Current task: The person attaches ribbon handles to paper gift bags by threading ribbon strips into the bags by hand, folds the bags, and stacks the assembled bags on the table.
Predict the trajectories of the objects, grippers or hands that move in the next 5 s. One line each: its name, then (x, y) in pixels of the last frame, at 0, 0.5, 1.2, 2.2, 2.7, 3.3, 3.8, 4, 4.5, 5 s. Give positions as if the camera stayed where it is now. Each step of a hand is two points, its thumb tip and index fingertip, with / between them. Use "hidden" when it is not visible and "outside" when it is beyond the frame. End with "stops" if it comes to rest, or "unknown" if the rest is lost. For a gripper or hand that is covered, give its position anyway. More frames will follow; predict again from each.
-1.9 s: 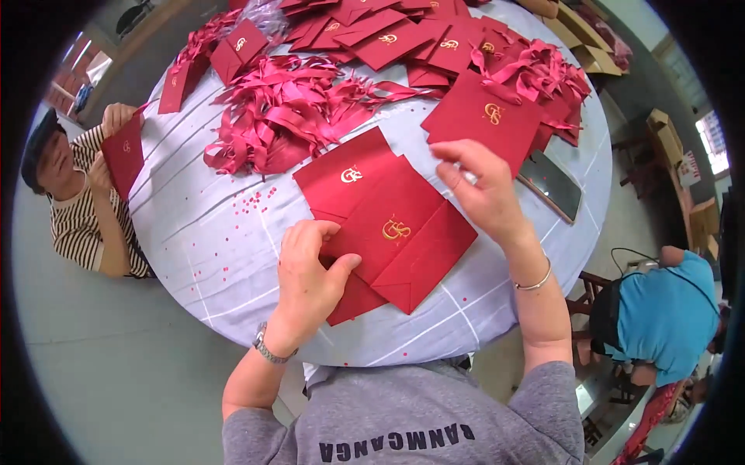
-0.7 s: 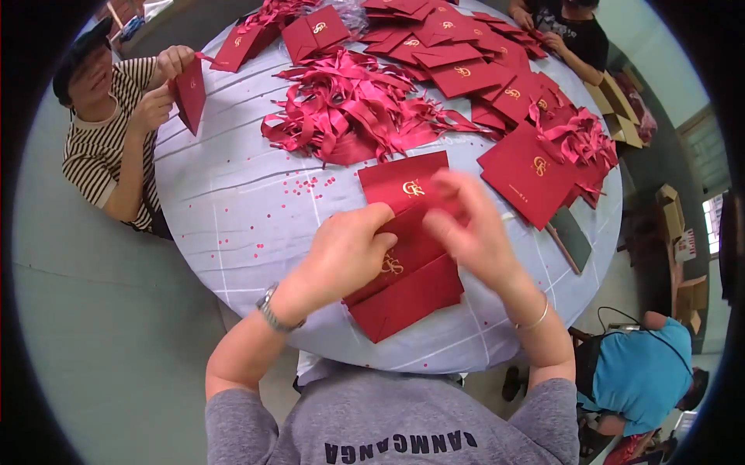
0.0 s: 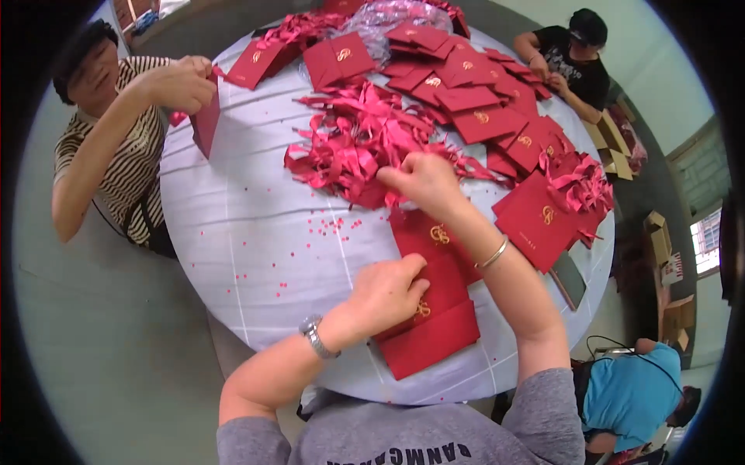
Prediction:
red paper gift bag: (424, 316) (422, 319) (426, 316) (420, 322) (423, 332) (419, 345) (422, 339) (428, 338) (423, 329) (419, 330)
pink satin ribbon: (387, 177) (548, 190) (533, 298) (514, 297) (516, 291) (456, 315) (437, 295) (447, 298) (465, 298) (482, 312)
left hand: (422, 283)/(418, 270) (418, 282)/(415, 268) (413, 276)/(411, 269) (417, 290)/(420, 276) (417, 295)/(423, 284) (423, 299)/(428, 295) (353, 256)/(358, 245) (376, 302)/(376, 287) (381, 311)/(375, 303) (378, 309)/(371, 302)
right hand: (382, 174)/(409, 180) (600, 214)/(592, 178) (473, 291)/(472, 279) (433, 282)/(440, 283) (433, 286)/(438, 274) (435, 321)/(446, 297) (445, 313)/(455, 287) (446, 312)/(457, 287) (525, 333)/(527, 308) (553, 355)/(547, 328)

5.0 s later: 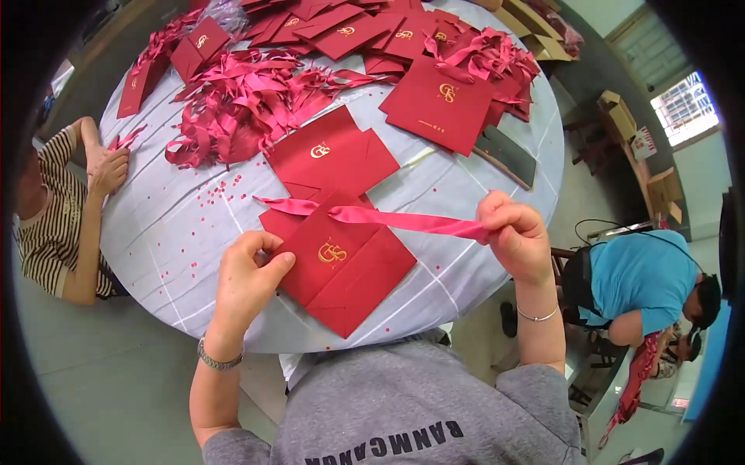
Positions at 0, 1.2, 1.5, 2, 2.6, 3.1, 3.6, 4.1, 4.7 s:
red paper gift bag: (340, 263) (335, 274) (321, 277) (318, 261) (319, 246) (358, 247) (348, 248) (336, 239) (335, 217)
pink satin ribbon: (384, 219) (376, 234) (399, 268) (355, 208) (333, 183) (350, 166) (325, 167) (307, 164) (298, 159)
left hand: (287, 255)/(278, 251) (287, 257)/(283, 251) (271, 260)/(265, 260) (270, 240)/(265, 233) (277, 218)/(275, 216) (308, 212)/(305, 213) (305, 222)/(309, 220) (300, 223)/(301, 220) (270, 204)/(270, 202)
right hand: (499, 245)/(481, 214) (506, 298)/(490, 269) (406, 304)/(386, 275) (380, 237)/(371, 227) (346, 196)/(345, 188) (345, 194)/(342, 195) (328, 225)/(335, 222) (313, 220)/(326, 224) (287, 225)/(291, 213)

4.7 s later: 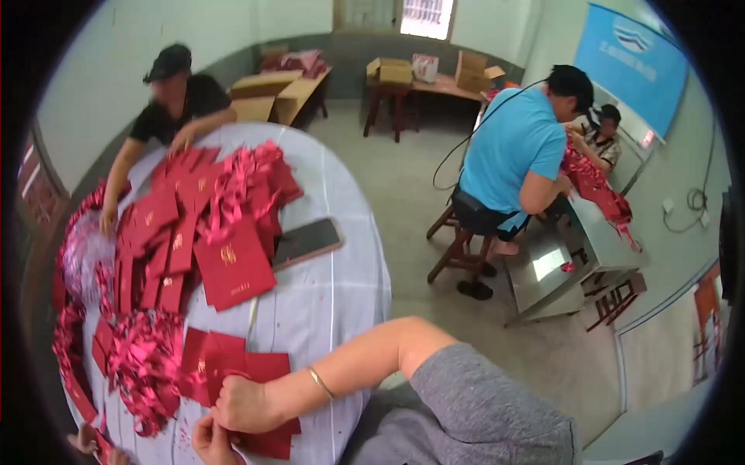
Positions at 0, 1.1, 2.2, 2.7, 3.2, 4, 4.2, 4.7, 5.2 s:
red paper gift bag: (256, 389) (262, 384) (279, 401) (275, 401) (278, 399) (287, 393) stops
pink satin ribbon: (200, 379) (218, 366) (248, 399) (272, 385) (269, 385) (277, 375) (273, 377) (264, 377) (255, 368)
left hand: (215, 417)/(215, 415) (213, 412)/(214, 407) (218, 422)/(215, 420) (220, 424)/(217, 422) (211, 425)/(204, 418) (200, 375)/(199, 373) (199, 383)/(197, 379) (223, 414)/(221, 414) (244, 389)/(239, 392)
right hand: (235, 420)/(230, 412) (236, 411)/(227, 398) (276, 417)/(250, 410) (268, 386)/(245, 372) (273, 389)/(266, 385) (280, 387)/(241, 349) stops

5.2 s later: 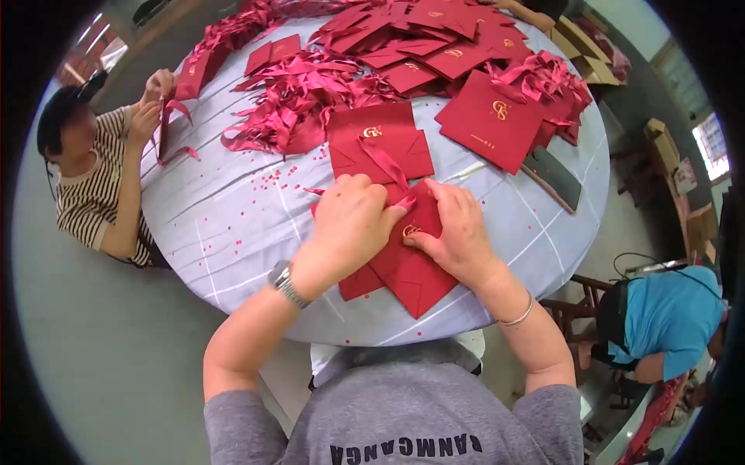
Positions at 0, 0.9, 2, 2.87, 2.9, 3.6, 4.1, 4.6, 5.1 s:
red paper gift bag: (413, 253) (398, 200) (394, 206) (397, 225) (397, 223) (399, 240) (391, 238) (386, 239) (383, 237)
pink satin ribbon: (403, 202) (332, 211) (306, 215) (289, 222) (288, 221) (298, 222) (287, 228) stops
pink satin ribbon: hidden hidden (417, 281) (389, 302) (387, 302) (398, 305) (384, 307) (381, 305) (387, 304)
left hand: (386, 207)/(377, 204) (291, 157)/(279, 154) (396, 295)/(403, 275) (375, 193)/(371, 185) (372, 192)/(369, 184) (377, 195)/(372, 187) (369, 201)/(370, 189) (367, 206)/(370, 200) (369, 206)/(367, 192)
right hand: (410, 241)/(429, 181) (389, 271)/(392, 238) (424, 287)/(414, 273) (410, 193)/(407, 186) (404, 191)/(401, 184) (391, 189)/(394, 187) (388, 187)/(387, 180) (389, 196)/(387, 190) (387, 202)/(385, 198)

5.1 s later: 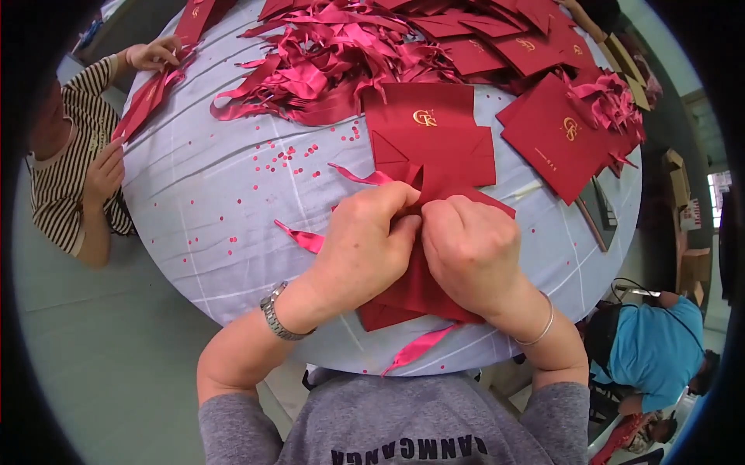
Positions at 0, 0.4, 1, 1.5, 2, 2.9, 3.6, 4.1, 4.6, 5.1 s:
red paper gift bag: (428, 265) (441, 266) (453, 285) (451, 276) (431, 261) (435, 265) (431, 261) (441, 271) (422, 236) (431, 233)
pink satin ribbon: (305, 239) (301, 256) (366, 279) (292, 260) (271, 262) (357, 282) (328, 279) (292, 283) (382, 111) (382, 116)
pink satin ribbon: (421, 344) (434, 343) (442, 358) (446, 354) (425, 214) (418, 216) (412, 227) (425, 226) (464, 222) (486, 229)
left hand: (412, 218)/(412, 200) (412, 224)/(412, 202) (427, 223)/(435, 214) (416, 215)/(423, 213) (383, 201)/(384, 198) (385, 206)/(388, 206) (290, 204)/(288, 199) (390, 279)/(369, 266) (357, 208)/(344, 199) (368, 206)/(362, 187)
right hand: (435, 217)/(435, 213) (432, 213)/(436, 208) (450, 229)/(458, 215) (450, 225)/(455, 215) (432, 227)/(432, 207) (424, 219)/(427, 214) (427, 231)/(419, 203) (430, 233)/(415, 198) (509, 293)/(489, 272) (535, 350)/(538, 313)

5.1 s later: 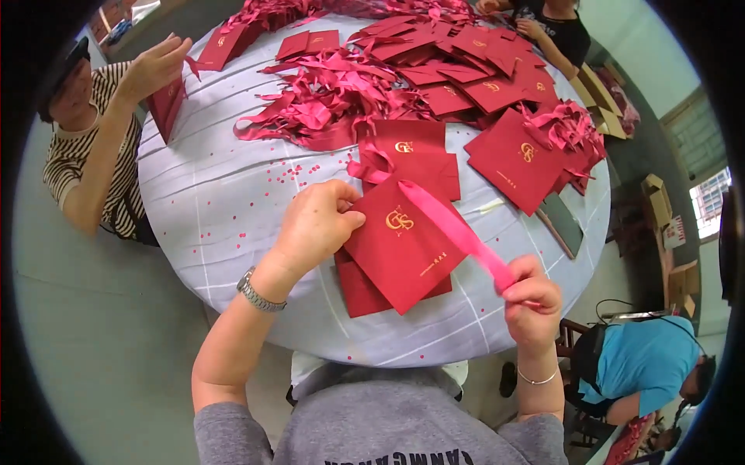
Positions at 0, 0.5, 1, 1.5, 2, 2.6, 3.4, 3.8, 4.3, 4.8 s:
red paper gift bag: (407, 238) (407, 246) (399, 238) (403, 236) (404, 238) (405, 239) (409, 240) (398, 243) stops
pink satin ribbon: (370, 145) (384, 147) (377, 148) (377, 151) (378, 151) (374, 152) (362, 164) (364, 167) stops
pink satin ribbon: (448, 223) (421, 201) (415, 201) (417, 202) (416, 203) (421, 202) (429, 237) (393, 233) (379, 218) (369, 224)
left hand: (356, 217)/(352, 203) (359, 225)/(363, 211) (357, 235)/(373, 217) (350, 234)/(366, 216) (355, 232)/(369, 217) (349, 234)/(370, 220) (343, 235)/(353, 231) (311, 219)/(315, 215) (284, 173)/(290, 159) (335, 175)/(333, 174)
right hand: (503, 324)/(501, 292) (396, 253)/(395, 240) (386, 238)/(386, 233) (381, 244)/(381, 241) (376, 238)/(383, 238) (376, 239)/(382, 236) (467, 242)/(467, 219) (448, 237)/(443, 208) stops

